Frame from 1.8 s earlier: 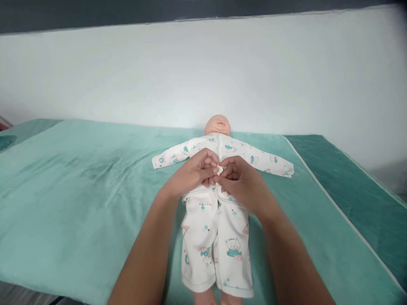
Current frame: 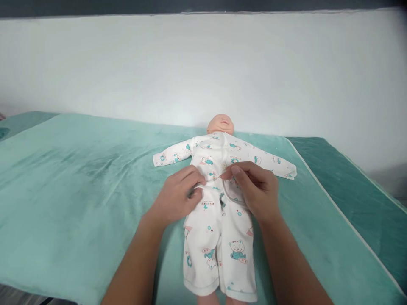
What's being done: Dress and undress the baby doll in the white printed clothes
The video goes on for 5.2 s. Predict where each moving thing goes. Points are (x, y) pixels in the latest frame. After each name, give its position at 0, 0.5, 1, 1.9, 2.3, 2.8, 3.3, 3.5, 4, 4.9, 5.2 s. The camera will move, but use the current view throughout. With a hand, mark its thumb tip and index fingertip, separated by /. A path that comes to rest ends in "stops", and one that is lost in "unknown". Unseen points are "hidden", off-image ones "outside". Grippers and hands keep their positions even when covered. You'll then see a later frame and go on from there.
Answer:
left hand: (197, 189)/(205, 189) (200, 199)/(200, 202) (194, 174)/(188, 186) (189, 181)/(190, 176) (159, 168)/(154, 156) (161, 166)/(158, 151) (164, 161)/(158, 145) (159, 157)/(149, 141) (153, 152)/(148, 141) (152, 155)/(151, 148) (151, 157)/(152, 153)
right hand: (233, 169)/(225, 177) (228, 172)/(221, 180) (216, 193)/(213, 191) (219, 200)/(219, 209) (247, 176)/(242, 180) (293, 170)/(297, 169) (290, 167)/(291, 160) (290, 168)/(290, 160) unknown

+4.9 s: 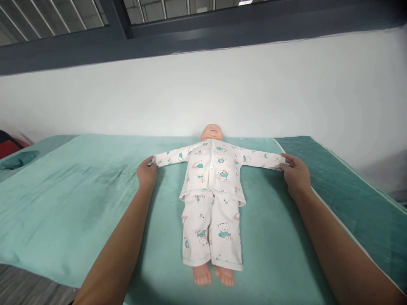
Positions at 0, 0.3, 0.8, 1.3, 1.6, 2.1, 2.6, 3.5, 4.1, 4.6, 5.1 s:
left hand: (156, 163)/(155, 157) (155, 165)/(157, 161) (153, 171)/(154, 164) (178, 225)/(180, 214) (188, 265)/(187, 247) (189, 269)/(193, 271) (197, 298)/(199, 280) (202, 274)/(214, 272) (199, 272)/(188, 249) (201, 270)/(187, 247) (200, 284)/(199, 267)
right hand: (280, 165)/(280, 155) (284, 168)/(282, 160) (284, 163)/(284, 159) (256, 172)/(253, 177) (254, 174)/(251, 180) (252, 177)/(250, 182) (251, 178)/(249, 182) (251, 180)/(248, 182) (250, 180)/(248, 182) (250, 181)/(247, 182) (239, 213)/(239, 216)

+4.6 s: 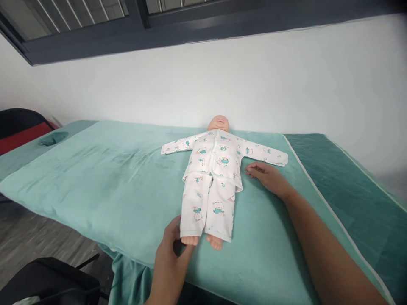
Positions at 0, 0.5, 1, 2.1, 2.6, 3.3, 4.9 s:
left hand: (193, 235)/(183, 218) (191, 245)/(191, 231) (186, 244)/(187, 230) (187, 243)/(186, 239) (198, 240)/(209, 228) (196, 246)/(204, 241) unknown
right hand: (248, 170)/(245, 172) (230, 191)/(230, 195) (197, 243)/(192, 234) (218, 234)/(210, 235) (228, 244)/(227, 233) (232, 257)/(227, 253) unknown

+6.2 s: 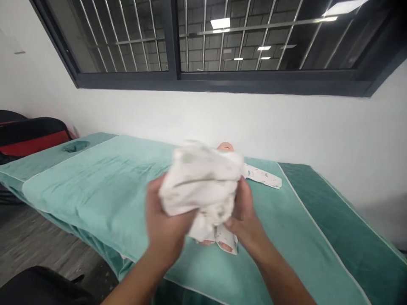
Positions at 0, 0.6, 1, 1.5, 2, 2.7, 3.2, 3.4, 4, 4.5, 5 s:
white baby shirt with teal print: (254, 174) (254, 174) (254, 174) (254, 174) (221, 150) (224, 150) stops
bundle of off-white baby clothes: (202, 185) (248, 187) (273, 202) (298, 218) stops
left hand: (190, 197)/(165, 177) (243, 209)/(243, 185) (201, 184)/(204, 179) (212, 163)/(216, 160) (223, 154)/(228, 152) stops
right hand: (225, 216)/(235, 173) (249, 193)/(247, 172) unknown

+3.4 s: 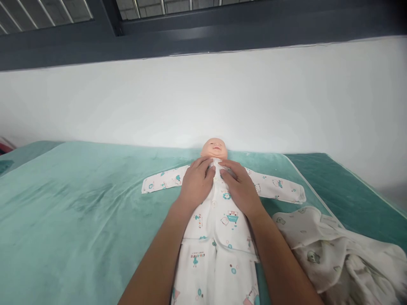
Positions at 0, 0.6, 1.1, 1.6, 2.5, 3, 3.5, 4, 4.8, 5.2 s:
white baby shirt with teal print: (217, 199) (217, 199) (217, 199) (217, 199) (217, 202) (216, 209) (217, 208) (218, 210) (215, 213) (216, 213)
left hand: (212, 167)/(216, 162) (213, 167)/(218, 162) (212, 169)/(223, 164) (213, 168)/(220, 163) (214, 176)/(221, 178) (214, 183)/(219, 181) (217, 184)/(219, 184) (220, 189)/(221, 199) (214, 209)/(219, 209) (215, 209)/(220, 208)
right hand: (223, 171)/(218, 165) (223, 171)/(216, 167) (222, 172)/(219, 158) (222, 173)/(215, 163) (226, 171)/(222, 181) (228, 187)/(219, 191) (226, 186)/(218, 187) (236, 182)/(229, 188) (221, 197)/(216, 190) (218, 198)/(216, 199)

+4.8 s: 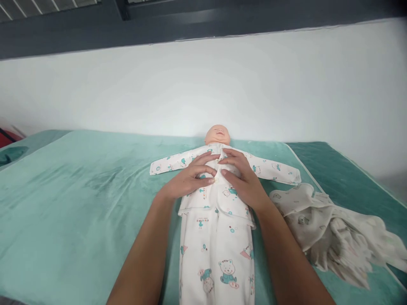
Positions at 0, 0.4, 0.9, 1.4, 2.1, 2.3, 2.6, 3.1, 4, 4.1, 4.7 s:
white baby shirt with teal print: (218, 179) (218, 180) (218, 181) (218, 184) (218, 184) (214, 184) (207, 183) (180, 172) (186, 189) (185, 190) (186, 182)
left hand: (216, 181)/(220, 181) (216, 181)/(221, 181) (215, 182)/(219, 182) (219, 181)/(223, 181) (222, 180)/(217, 183) (219, 175)/(206, 180) (210, 166)/(209, 165) (164, 156)/(161, 161) (188, 162)/(195, 152) (186, 161)/(193, 152) (181, 158)/(183, 153)
right hand: (223, 171)/(218, 166) (220, 172)/(218, 174) (218, 173)/(216, 181) (221, 169)/(220, 180) (226, 167)/(227, 180) unknown

